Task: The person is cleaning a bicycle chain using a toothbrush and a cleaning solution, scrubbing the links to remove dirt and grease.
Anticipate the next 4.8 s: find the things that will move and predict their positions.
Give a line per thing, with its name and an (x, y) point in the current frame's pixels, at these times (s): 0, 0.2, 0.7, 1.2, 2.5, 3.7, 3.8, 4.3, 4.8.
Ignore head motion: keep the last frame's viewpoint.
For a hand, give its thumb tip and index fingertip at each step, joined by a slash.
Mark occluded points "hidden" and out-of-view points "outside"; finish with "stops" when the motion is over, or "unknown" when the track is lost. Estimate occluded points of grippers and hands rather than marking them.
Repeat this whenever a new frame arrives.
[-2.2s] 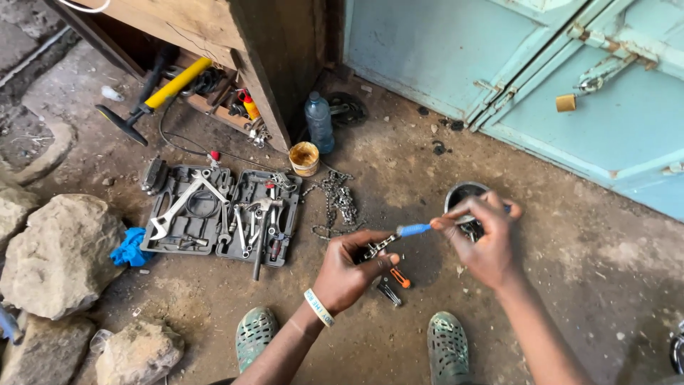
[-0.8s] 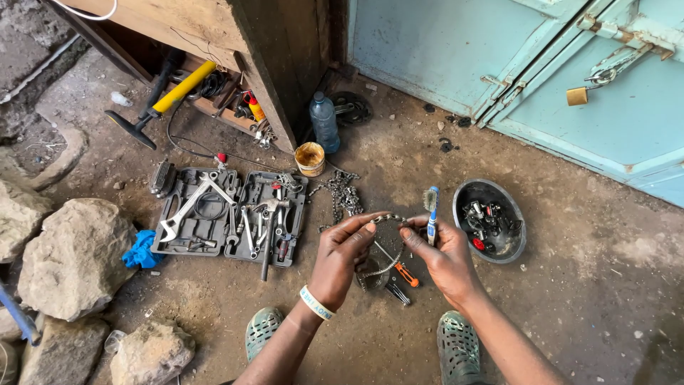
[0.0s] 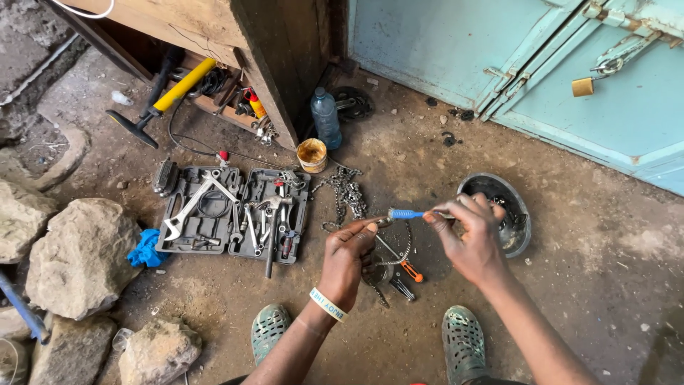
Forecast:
blue toothbrush: (421, 215) (420, 218) (414, 220) (412, 223) (430, 224) hidden hidden (440, 236) (435, 255)
bicycle chain: (383, 222) (381, 223) (384, 220) (389, 218) (398, 234) (389, 246) (389, 249) (384, 267) (389, 276)
left hand: (375, 226)/(389, 219) (371, 228)/(386, 221) (374, 225)/(390, 218) (379, 229)/(394, 220) (393, 233)/(398, 245) (383, 253)/(393, 248) (382, 256)/(392, 250) (384, 277)/(390, 267) (400, 289)/(401, 278)
right hand: (426, 218)/(430, 220) (423, 220)/(427, 223) (422, 222)/(437, 222) (418, 222)/(434, 225) (401, 237)/(399, 226) (380, 258)/(382, 254) (383, 253)/(384, 251) (459, 249)/(460, 227) (451, 255)/(443, 251)

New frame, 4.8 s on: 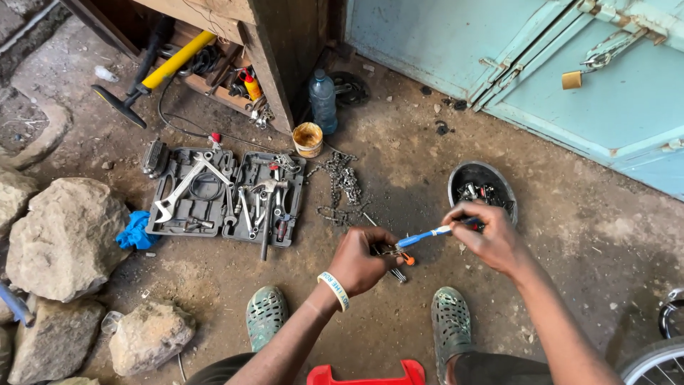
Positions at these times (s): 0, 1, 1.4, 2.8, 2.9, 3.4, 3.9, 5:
blue toothbrush: (434, 232) (420, 224) (417, 225) (444, 219) (442, 227) (440, 212) (442, 218) (450, 187)
bicycle chain: (391, 251) (396, 230) (394, 234) (412, 238) (416, 238) (415, 238) (417, 241) (403, 213)
left hand: (402, 263)/(402, 253) (412, 238)/(402, 235) (405, 242)/(391, 241) (420, 266)/(407, 257) (420, 266)/(407, 257) (418, 270)/(406, 260) (421, 269)/(406, 261) (405, 239)/(387, 242)
right hand: (449, 232)/(442, 229) (435, 223)/(425, 230) (431, 220)/(425, 229) (466, 220)/(474, 224) (462, 221)/(471, 226) (458, 210)/(467, 207) (457, 207)/(461, 210) (457, 195)/(450, 189)

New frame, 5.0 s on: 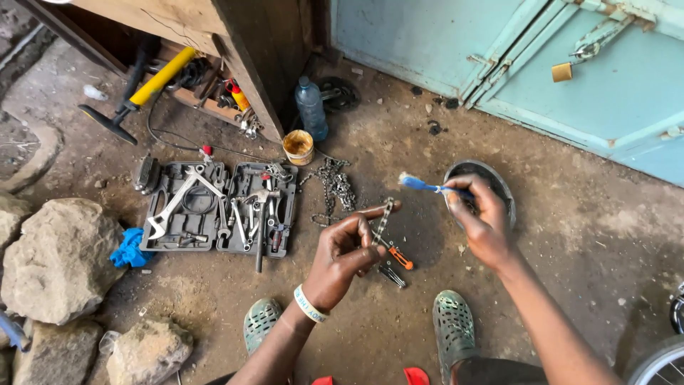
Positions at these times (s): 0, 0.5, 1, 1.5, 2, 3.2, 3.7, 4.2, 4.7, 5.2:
blue toothbrush: (436, 189) (435, 210) (422, 205) (417, 210) (414, 220) (437, 212) (442, 215) (435, 204) (443, 188) (437, 193)
bicycle chain: (383, 221) (392, 213) (384, 224) (376, 221) (386, 219) (399, 241) (409, 248) (403, 243) (401, 237) (390, 204)
left hand: (386, 248)/(368, 252) (378, 231)/(365, 237) (393, 236)/(391, 234) (379, 234)/(380, 239) (377, 257)/(377, 248) (408, 268)/(384, 280) (419, 277)/(386, 282) (411, 283)/(379, 288) (405, 275)/(369, 282) (380, 232)/(377, 236)
right hand: (443, 197)/(436, 191) (389, 222)/(391, 220) (396, 220)/(396, 215) (429, 210)/(413, 201) (420, 215)/(425, 211) (450, 210)/(462, 208) (449, 220)/(479, 215) (445, 208)/(458, 206) (439, 208)/(431, 194) (404, 210)/(404, 204)

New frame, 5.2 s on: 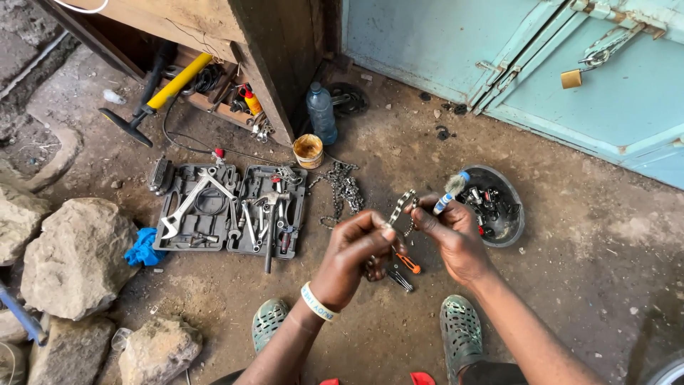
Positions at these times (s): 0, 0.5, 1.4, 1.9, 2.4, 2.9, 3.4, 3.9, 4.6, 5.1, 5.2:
blue toothbrush: (447, 198) (428, 206) (422, 230) (444, 214) (433, 217) (409, 211) (416, 209) (410, 206) (417, 206) (420, 209) (426, 207)
bicycle chain: (400, 207) (387, 217) (396, 223) (397, 233) (385, 214) (382, 220) (371, 214) (369, 213) (365, 214) (370, 221) (373, 220)
left hand: (391, 233)/(388, 238) (393, 234)/(401, 228) (396, 261)/(390, 261) (398, 261)/(378, 264) (397, 231)/(399, 228) (392, 221)/(401, 218) (380, 214)/(389, 214) (382, 211)/(386, 217) (377, 216)/(380, 212) (386, 225)/(381, 215) (387, 227)/(382, 217)
right hand: (414, 214)/(413, 208) (415, 217)/(409, 216) (428, 226)/(443, 218) (429, 226)/(430, 204) (405, 218)/(410, 226) (413, 214)/(418, 217) (420, 212)/(429, 215) (417, 208)/(432, 214) (423, 210)/(436, 207) (427, 209)/(440, 205) (431, 209)/(444, 205)

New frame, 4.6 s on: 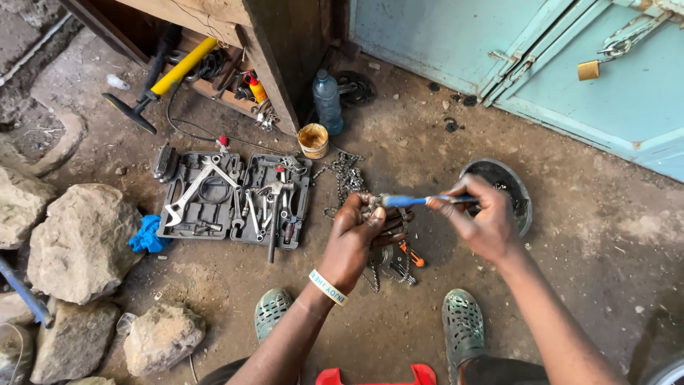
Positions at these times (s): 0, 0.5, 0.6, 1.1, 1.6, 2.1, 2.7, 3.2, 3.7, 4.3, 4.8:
blue toothbrush: (425, 200) (428, 203) (435, 201) (430, 212) (426, 211) (424, 194) (426, 204) (420, 196) (457, 186) (436, 217) (461, 215)
bicycle chain: (372, 207) (377, 214) (381, 213) (387, 216) (384, 215) (378, 205) (379, 204) (379, 198) (399, 194) (408, 215) (414, 228)
left hand: (384, 209)/(387, 205) (394, 219)/(389, 209) (395, 221)/(390, 211) (401, 223)/(396, 214) (399, 224)/(392, 212) (388, 211)/(380, 203) (384, 209)/(375, 201) (379, 202)/(369, 196) (390, 209)/(386, 206) (408, 228)/(423, 218) (415, 245)/(427, 236)
right hand: (431, 204)/(445, 201) (436, 203)/(450, 199) (440, 203)/(454, 200) (444, 204)/(458, 202) (443, 202)/(454, 199) (431, 199)/(443, 199) (430, 208)/(441, 218) (424, 206)/(428, 214) (426, 198)/(423, 202) (443, 196)/(443, 213) (479, 187)/(494, 202)

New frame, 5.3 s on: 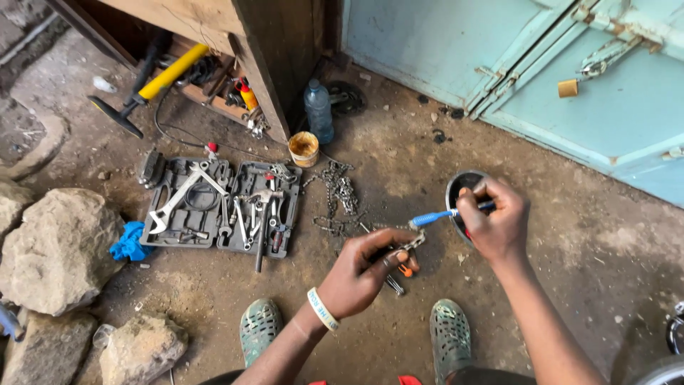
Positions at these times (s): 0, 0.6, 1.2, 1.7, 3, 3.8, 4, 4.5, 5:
blue toothbrush: (450, 213) (431, 229) (451, 221) (447, 208) (423, 230) (429, 233) (435, 223) (439, 219) (431, 206)
bicycle chain: (413, 242) (399, 251) (409, 258) (388, 229) (383, 239) (397, 259) (401, 257) (408, 257) (403, 240)
left hand: (407, 253)/(423, 243) (392, 272)/(394, 268) (397, 282)/(394, 277) (377, 256)/(373, 258) (377, 261)/(364, 276) (390, 288)/(373, 297) (390, 291)/(367, 299) (396, 295)/(369, 302) (394, 259)/(379, 282)
right hand: (463, 192)/(471, 205) (440, 205)/(451, 224) (461, 201)/(471, 215) (461, 202)/(468, 217) (440, 235)/(436, 236) (439, 211)/(452, 226) (440, 207)/(454, 221) (446, 201)/(461, 219) (434, 210)/(409, 208)

